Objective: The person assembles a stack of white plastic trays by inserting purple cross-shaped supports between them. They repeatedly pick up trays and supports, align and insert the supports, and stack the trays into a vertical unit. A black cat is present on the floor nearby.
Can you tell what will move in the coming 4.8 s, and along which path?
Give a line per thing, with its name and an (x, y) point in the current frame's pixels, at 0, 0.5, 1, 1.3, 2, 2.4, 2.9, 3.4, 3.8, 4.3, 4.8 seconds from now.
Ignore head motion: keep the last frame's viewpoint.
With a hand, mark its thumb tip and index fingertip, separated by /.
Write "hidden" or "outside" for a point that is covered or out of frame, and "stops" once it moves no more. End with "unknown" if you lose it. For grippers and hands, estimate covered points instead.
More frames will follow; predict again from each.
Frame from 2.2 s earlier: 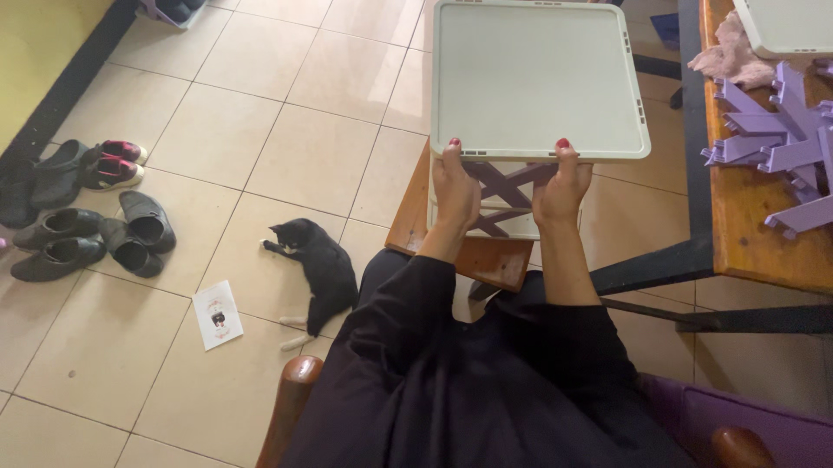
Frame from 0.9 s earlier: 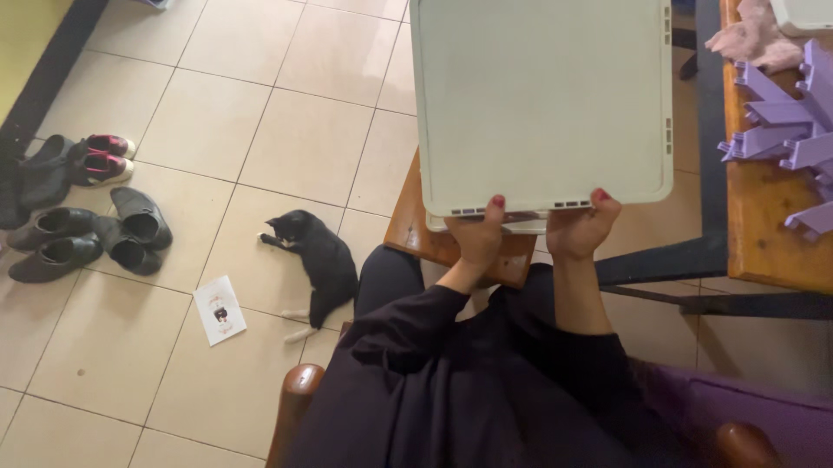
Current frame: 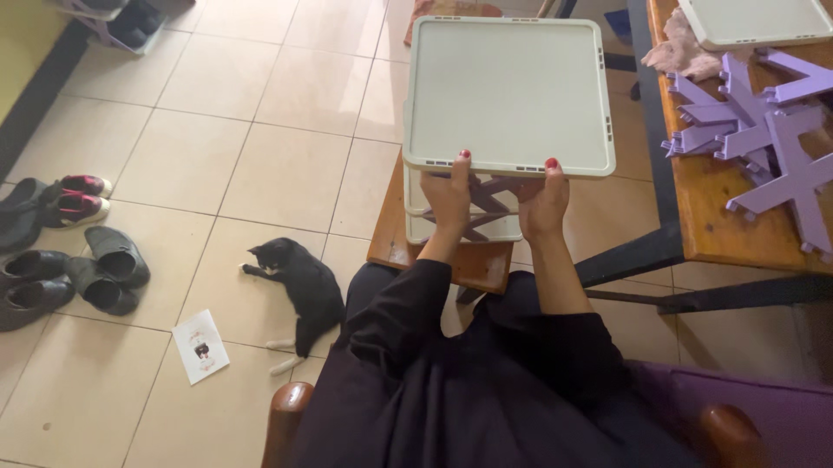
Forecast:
white tray rack with purple supports: (505, 110) (489, 136) (498, 131) (507, 113) (497, 119) (506, 103) (510, 102) (503, 107) stops
left hand: (462, 155)/(456, 155) (393, 128)/(398, 118) (401, 194)/(401, 181) (434, 176)/(437, 155) (441, 181)/(488, 184) (435, 182)/(491, 193) (447, 176)/(492, 190) (448, 166)/(487, 184) (460, 167)/(489, 186) (453, 169)/(480, 179) (455, 171)/(480, 183)
right hand: (549, 164)/(524, 151) (555, 218)/(557, 212) (593, 165)/(586, 141) (565, 177)/(568, 159) (576, 179)/(583, 161) (589, 156)/(595, 139) (594, 155)/(599, 137) (584, 161)/(594, 139) (582, 167)/(593, 148) (563, 184)/(579, 158) (590, 178)/(570, 156)

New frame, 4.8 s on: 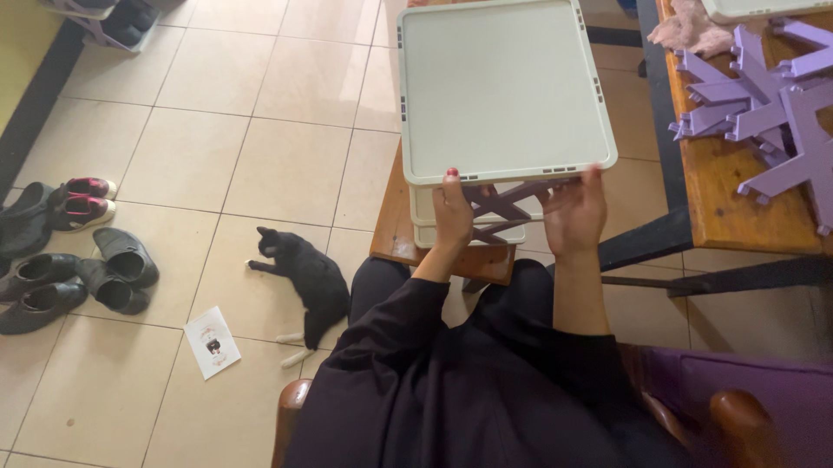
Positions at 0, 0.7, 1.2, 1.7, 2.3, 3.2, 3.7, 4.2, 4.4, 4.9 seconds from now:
white tray rack with purple supports: (502, 107) (496, 109) (504, 124) (527, 124) (521, 116) (472, 126) stops
left hand: (452, 170)/(478, 180) (451, 168)/(472, 175) (462, 196)/(451, 180) (429, 171)/(416, 151) (451, 177)/(439, 154) (444, 199)/(440, 176) (444, 196)/(441, 176) (442, 194)/(436, 176) (442, 195)/(437, 176) (444, 193)/(441, 180)
right hand: (595, 173)/(573, 150) (568, 170)/(580, 139) (564, 195)/(577, 167) (460, 200)/(476, 175) (603, 168)/(609, 150) (542, 211)/(546, 185) (541, 203)/(543, 182) (541, 204)/(540, 182) (551, 202)/(541, 179) (555, 197)/(544, 173)

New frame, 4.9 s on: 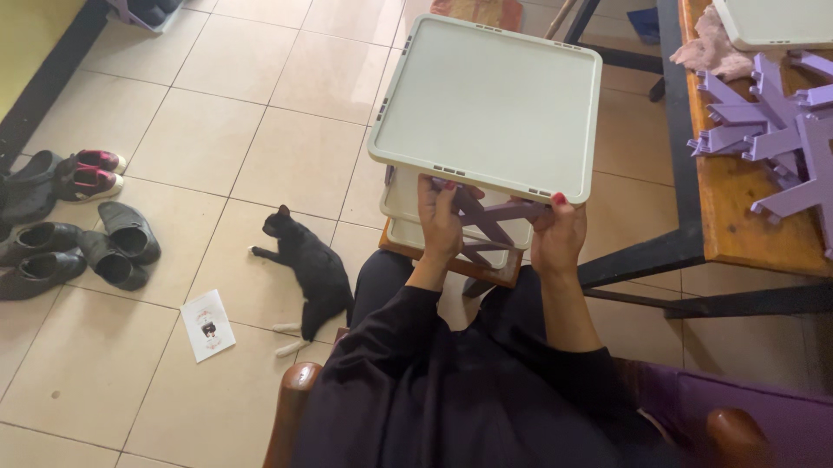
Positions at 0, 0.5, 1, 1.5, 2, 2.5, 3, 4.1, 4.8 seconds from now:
white tray rack with purple supports: (487, 124) (488, 127) (490, 126) (481, 125) (482, 130) (479, 130) (466, 128) stops
purple cross-shaped support: (821, 187) (821, 187) (821, 187) (821, 187) (821, 187) (821, 187) (821, 187) (568, 94) (502, 90)
left hand: (452, 184)/(450, 172) (432, 163)/(467, 179) (437, 168)/(443, 165) (529, 212)/(524, 175) (536, 217)/(528, 192) (540, 217)/(531, 190) (509, 237)/(456, 216) (479, 204)/(455, 185) (461, 167)/(460, 153)
right hand: (559, 195)/(550, 171) (555, 200)/(546, 180) (558, 198)/(549, 175) (541, 210)/(545, 190) (558, 213)/(544, 191) (551, 215)/(542, 204) (693, 198)/(706, 192) (574, 161)/(606, 117) (502, 159)/(530, 111)

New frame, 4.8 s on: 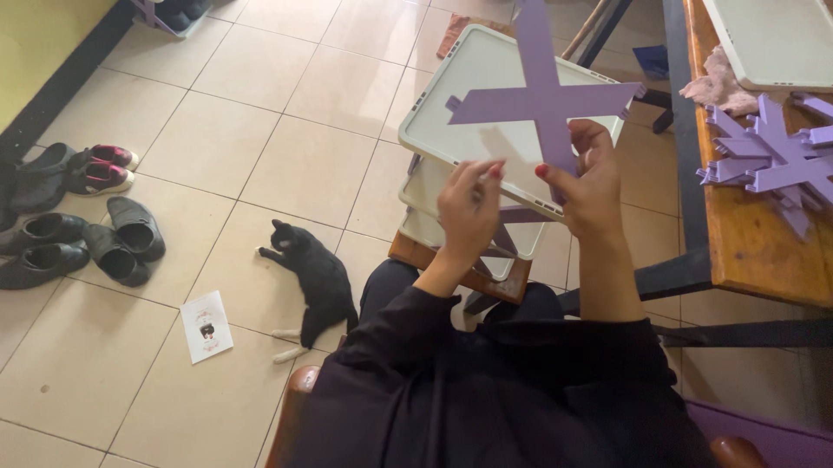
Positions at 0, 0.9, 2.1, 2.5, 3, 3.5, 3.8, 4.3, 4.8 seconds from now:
white tray rack with purple supports: (501, 140) (501, 140) (505, 140) (509, 144) (488, 141) (481, 118) (498, 117) (521, 130) (517, 132)
purple cross-shaped support: (547, 103) (567, 124) (529, 153) (536, 159) (507, 150) (559, 94) (612, 101) (638, 120) (623, 130)
purple cross-shaped support: (789, 164) (789, 164) (789, 164) (789, 164) (789, 164) (802, 163) outside outside (789, 114)
left hand: (499, 173)/(498, 159) (481, 131)/(482, 104) (450, 157)/(458, 154) (454, 163)/(462, 162) (434, 153)/(447, 156) (476, 156)/(505, 151) (520, 165)/(552, 166) (520, 188)/(531, 175) (444, 175)/(455, 177)
right hand: (538, 169)/(569, 126) (556, 156)/(550, 144) (534, 184)/(519, 175) (534, 191)/(524, 184) (743, 165)/(761, 156) (771, 181)/(798, 194) (793, 213)/(815, 212) (756, 203)/(776, 185) (681, 192)/(712, 163)

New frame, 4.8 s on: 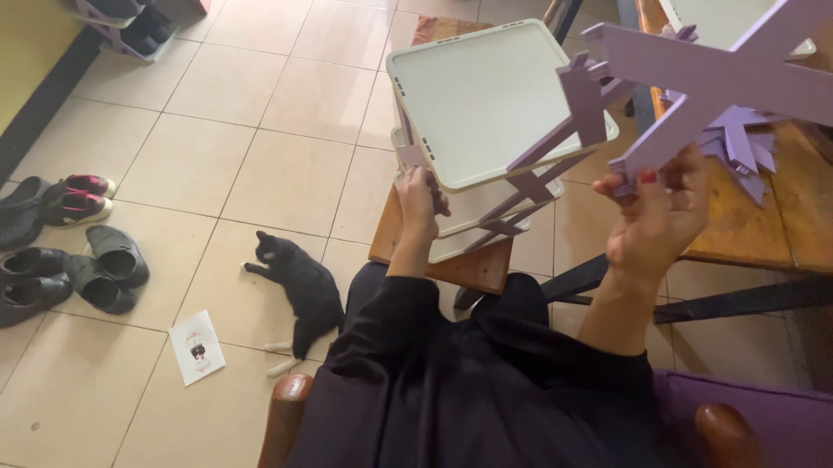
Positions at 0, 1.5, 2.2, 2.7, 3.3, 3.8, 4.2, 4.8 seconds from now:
white tray rack with purple supports: (492, 124) (488, 115) (489, 112) (490, 113) (488, 113) (491, 118) (486, 119) (501, 109)
purple cross-shaped support: (588, 110) (602, 32) (602, 32) (602, 32) (602, 32) (602, 32) (621, 26) outside
purple cross-shaped support: (731, 78) (490, 97) (499, 103) (503, 114) (501, 115) (506, 123) (507, 122) (581, 103)
left hand: (423, 171)/(434, 172) (420, 180)/(411, 172) (433, 149)/(440, 148) (437, 150)/(443, 149) (437, 157)/(440, 158) (436, 161)/(440, 160) (382, 114)/(398, 104) (447, 149)/(447, 129)
right hand: (647, 165)/(673, 134) (538, 155)/(529, 126) (536, 163)/(533, 137) (541, 168)/(536, 143) (541, 171)/(535, 156) (535, 176)/(537, 158) (539, 178)/(541, 148) (786, 112)/(799, 107)

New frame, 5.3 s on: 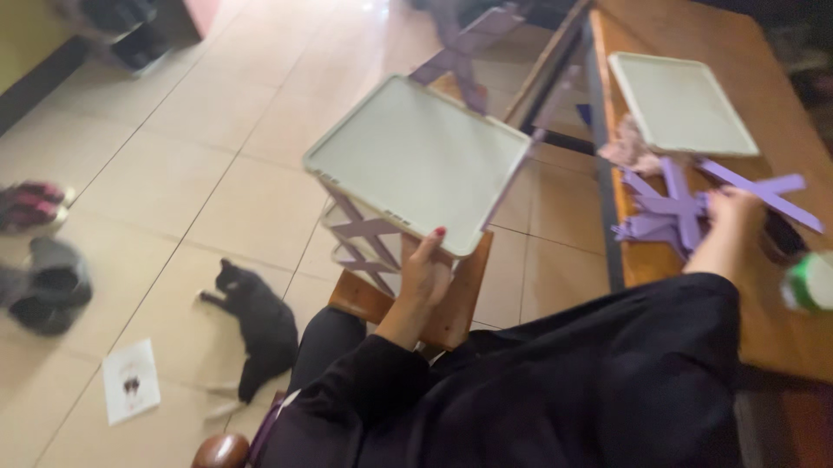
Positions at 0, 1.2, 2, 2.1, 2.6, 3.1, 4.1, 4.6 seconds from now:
white tray rack with purple supports: (416, 175) (436, 182) (433, 184) (434, 186) (429, 193) (435, 201) (445, 200) (445, 204)
purple cross-shaped support: (458, 55) (441, 56) stops
purple cross-shaped support: (544, 117) (555, 149) stops
purple cross-shaped support: (760, 190) (407, 165) (395, 184) (396, 183) (392, 197) (426, 217) stops
white plastic tray: (681, 105) (681, 105) (681, 105) (681, 105) (681, 105) (681, 105) (681, 105) (714, 89)
left hand: (439, 233)/(430, 209) (321, 184)/(332, 176) (348, 182)/(371, 188) (349, 183)/(370, 186) (343, 196)/(359, 200) (358, 227)/(368, 224) (357, 240)/(377, 240) (359, 245)/(379, 238)
right hand: (709, 186)/(722, 183) (449, 217)/(432, 197) (431, 220)/(439, 206) (435, 221)/(438, 204) (425, 233)/(429, 225) (638, 164)/(641, 163) (719, 130)/(714, 129) (732, 117)/(731, 127)

